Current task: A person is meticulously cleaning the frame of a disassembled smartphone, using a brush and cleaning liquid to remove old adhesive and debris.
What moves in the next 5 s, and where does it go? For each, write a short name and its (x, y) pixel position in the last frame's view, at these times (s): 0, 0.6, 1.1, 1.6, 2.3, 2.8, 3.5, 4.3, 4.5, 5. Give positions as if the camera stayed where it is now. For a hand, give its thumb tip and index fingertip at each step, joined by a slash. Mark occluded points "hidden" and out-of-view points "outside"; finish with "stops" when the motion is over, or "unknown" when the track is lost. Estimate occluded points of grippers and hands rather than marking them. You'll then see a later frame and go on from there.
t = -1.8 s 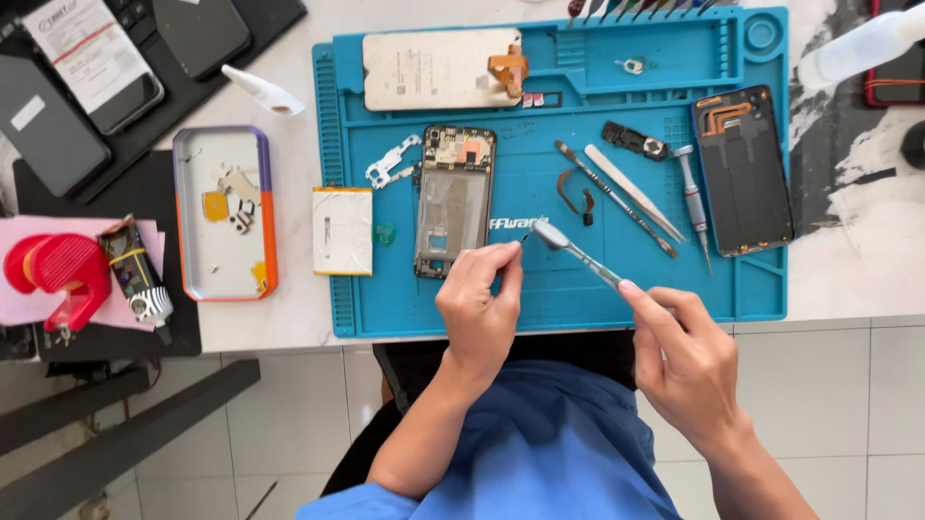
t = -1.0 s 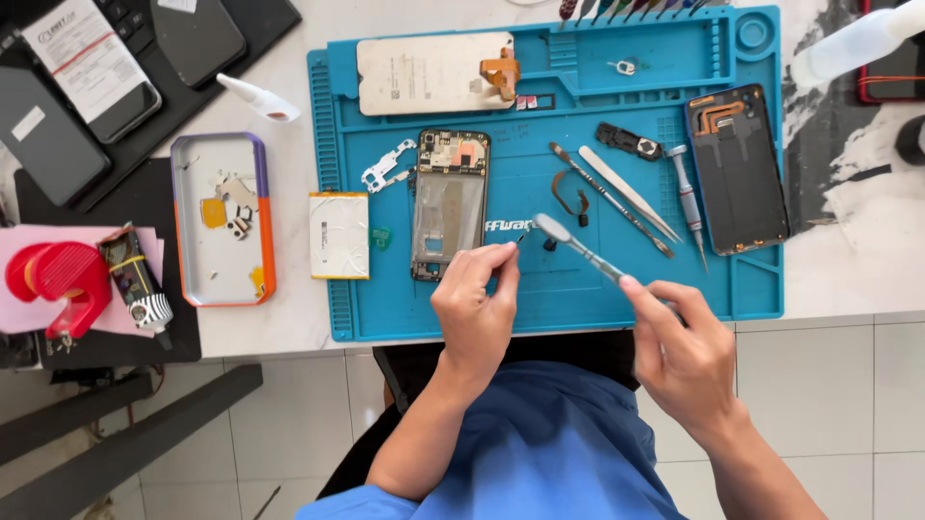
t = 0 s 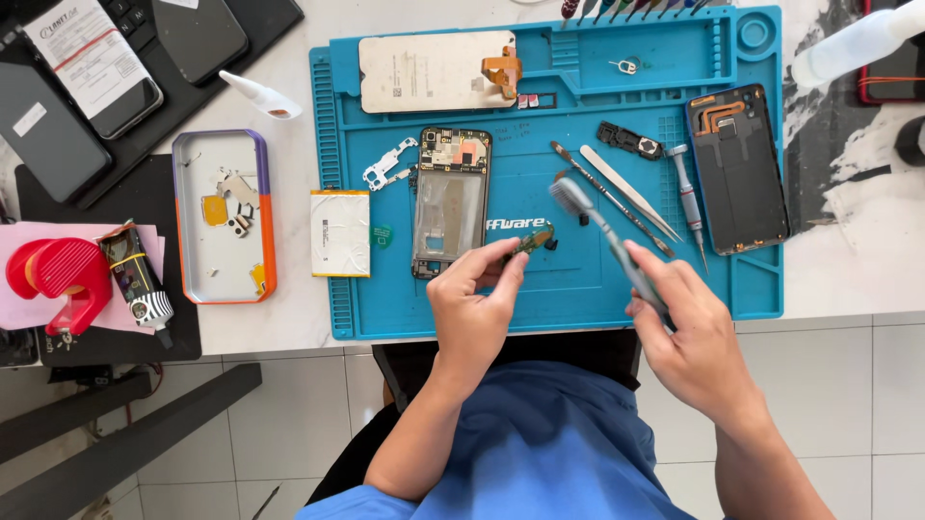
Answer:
white and teal toothbrush: (616, 244) (597, 267) (596, 270) (589, 273) (602, 269) (583, 280) (597, 271) (597, 268) (582, 273) (608, 256)
small green circuit board: (526, 246) (520, 248) (518, 250) (513, 259) (513, 256) (509, 261) (515, 235) stops
left hand: (525, 257)/(519, 242) (506, 259)/(516, 251) (510, 259)/(516, 252) (507, 263)/(520, 245) (508, 264)/(518, 242) (509, 261)/(517, 245) (499, 252)/(516, 238) (510, 253)/(502, 231) (510, 254)/(504, 235) (511, 250)/(504, 243)
right hand: (646, 296)/(625, 251) (645, 310)/(620, 272) (649, 309)/(621, 278) (640, 308)/(606, 279) (653, 310)/(621, 281) (639, 315)/(603, 287) (642, 306)/(611, 280) (634, 306)/(615, 270) (626, 312)/(596, 280) (651, 297)/(624, 264)

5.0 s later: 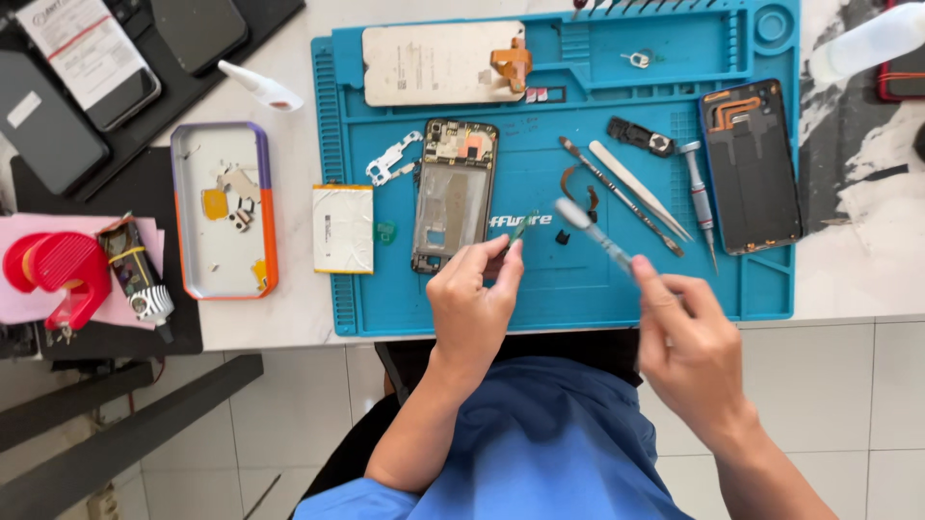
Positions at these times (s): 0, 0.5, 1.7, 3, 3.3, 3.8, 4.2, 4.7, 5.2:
white and teal toothbrush: (617, 256) (600, 272) (614, 197) (592, 243) stops
small green circuit board: (517, 233) (521, 241) (527, 250) (509, 269) (514, 274) (531, 317) stops
silver tweezers: (640, 189) (640, 189) (640, 189) (658, 172) (727, 204) (725, 287) (725, 287) (709, 277) (696, 267)
left hand: (517, 247)/(510, 240) (514, 250)/(515, 232) (527, 266)/(513, 212) (526, 266)/(475, 274) (533, 274)/(486, 281) (549, 317)/(498, 317) (548, 307)/(497, 311) (553, 302)/(495, 307) (558, 307)/(502, 315)
right hand: (660, 296)/(633, 263) (641, 310)/(619, 279) (619, 243)/(598, 240) (665, 199)/(675, 167) (670, 231)/(681, 220) (647, 305)/(696, 284) (634, 302)/(685, 282) (622, 297)/(665, 277) (623, 298)/(661, 272)

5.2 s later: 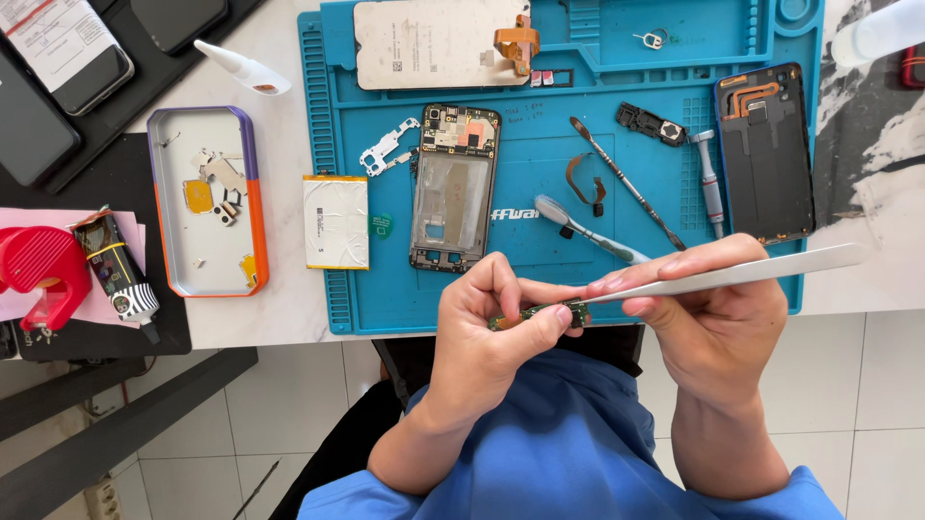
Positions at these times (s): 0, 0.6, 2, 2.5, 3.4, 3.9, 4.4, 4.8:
small green circuit board: (538, 315) (531, 311) (533, 303) stops
silver tweezers: (723, 276) (706, 277) (737, 272) (725, 316) (700, 304) (707, 300) (707, 315) (710, 313)
left hand: (567, 311)/(507, 319) (559, 305)/(503, 316) (560, 301)/(511, 314) (562, 294)/(517, 313) stops
right hand: (636, 302)/(676, 274) (628, 297)/(667, 271) (637, 297)/(690, 261) (622, 301)/(672, 297) (612, 299)/(656, 300) (625, 300)/(671, 293) (614, 303)/(669, 303) (620, 304)/(670, 302)

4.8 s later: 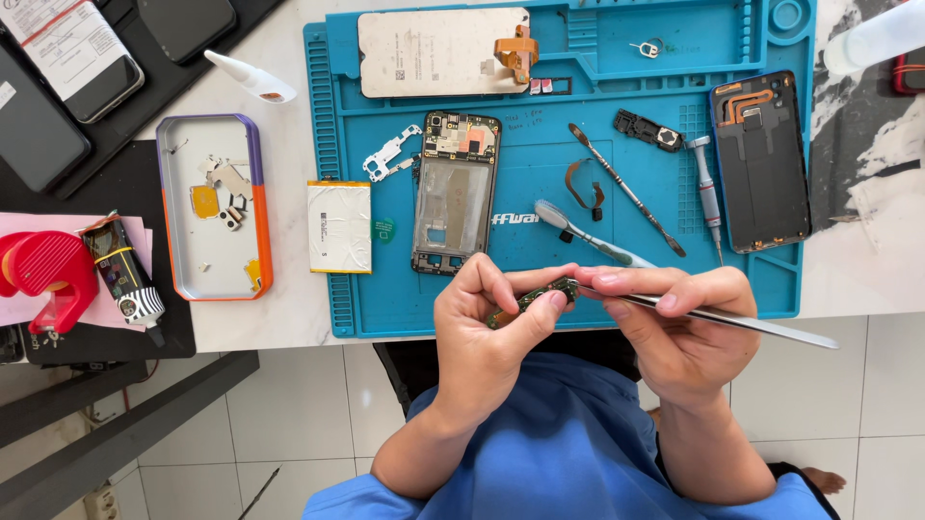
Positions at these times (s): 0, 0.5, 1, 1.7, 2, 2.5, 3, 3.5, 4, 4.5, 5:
silver tweezers: (705, 313) (706, 315) (700, 295) (707, 304) (708, 304) (700, 290) (694, 282) (712, 278) (709, 302) (700, 298) (693, 295)
left hand: (559, 295)/(512, 314) (563, 296)/(515, 314) (564, 299)/(518, 321) (562, 295)/(513, 315) (562, 295)/(516, 313) (563, 294)/(518, 318) (571, 298)/(524, 320) (567, 300)/(528, 306) stops
right hand: (618, 306)/(667, 304) (619, 305)/(671, 306) (615, 298)/(661, 294) (622, 301)/(670, 297) (622, 300)/(672, 298) (619, 292)/(659, 289) (616, 293)/(660, 285) (639, 295)/(684, 278) (623, 305)/(671, 299) stops

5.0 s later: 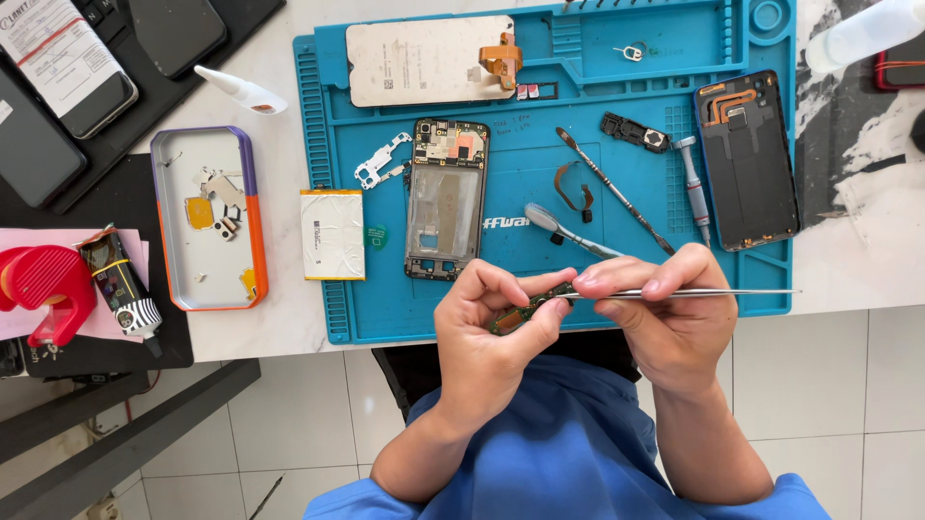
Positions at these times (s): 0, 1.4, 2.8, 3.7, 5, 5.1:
small green circuit board: (532, 308) (535, 313) (518, 299) (499, 277) (511, 258) (510, 260)
silver tweezers: (681, 293) (638, 291) (693, 245) (671, 191) stops
translucent squeeze bottle with nozzle: (867, 33) (867, 33) (867, 33) (867, 33) (861, 37) (853, 52)
left hand: (562, 303)/(521, 307) (564, 303)/(540, 283) (548, 293)/(513, 273) (524, 274)/(516, 255) stops
right hand: (609, 303)/(654, 295) (584, 296)/(639, 313) (639, 250)/(658, 272) (685, 199)/(676, 181) (840, 36)/(903, 14) (805, 73)/(883, 43)

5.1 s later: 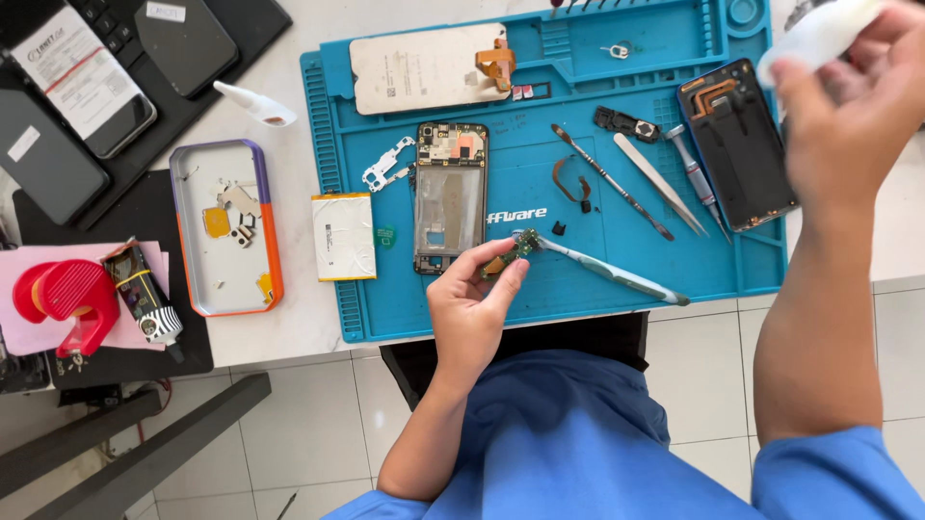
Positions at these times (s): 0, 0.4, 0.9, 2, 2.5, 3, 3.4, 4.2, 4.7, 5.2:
white and teal toothbrush: (598, 264) (598, 264) (598, 264) (598, 264) (598, 264) (598, 264) (597, 248) (585, 257) (575, 273) (588, 259)
translucent squeeze bottle with nozzle: (819, 35) (633, 194) (640, 184) (715, 139) (856, 69) (845, 54) stops
left hand: (523, 264)/(515, 242) (533, 274)/(527, 250) (537, 275)/(532, 252) (531, 270)/(523, 248) (520, 269)/(516, 250) (519, 266)/(513, 247) (519, 257)/(513, 237) stops
right hand: (779, 59)/(848, 26) (643, 177)/(640, 172) (650, 168)/(644, 168) (692, 149)/(738, 119) (816, 79)/(873, 59) (806, 99)/(879, 86) (605, 250)/(597, 239) (608, 274)/(582, 256) (599, 288)/(570, 272) (613, 275)/(586, 261)

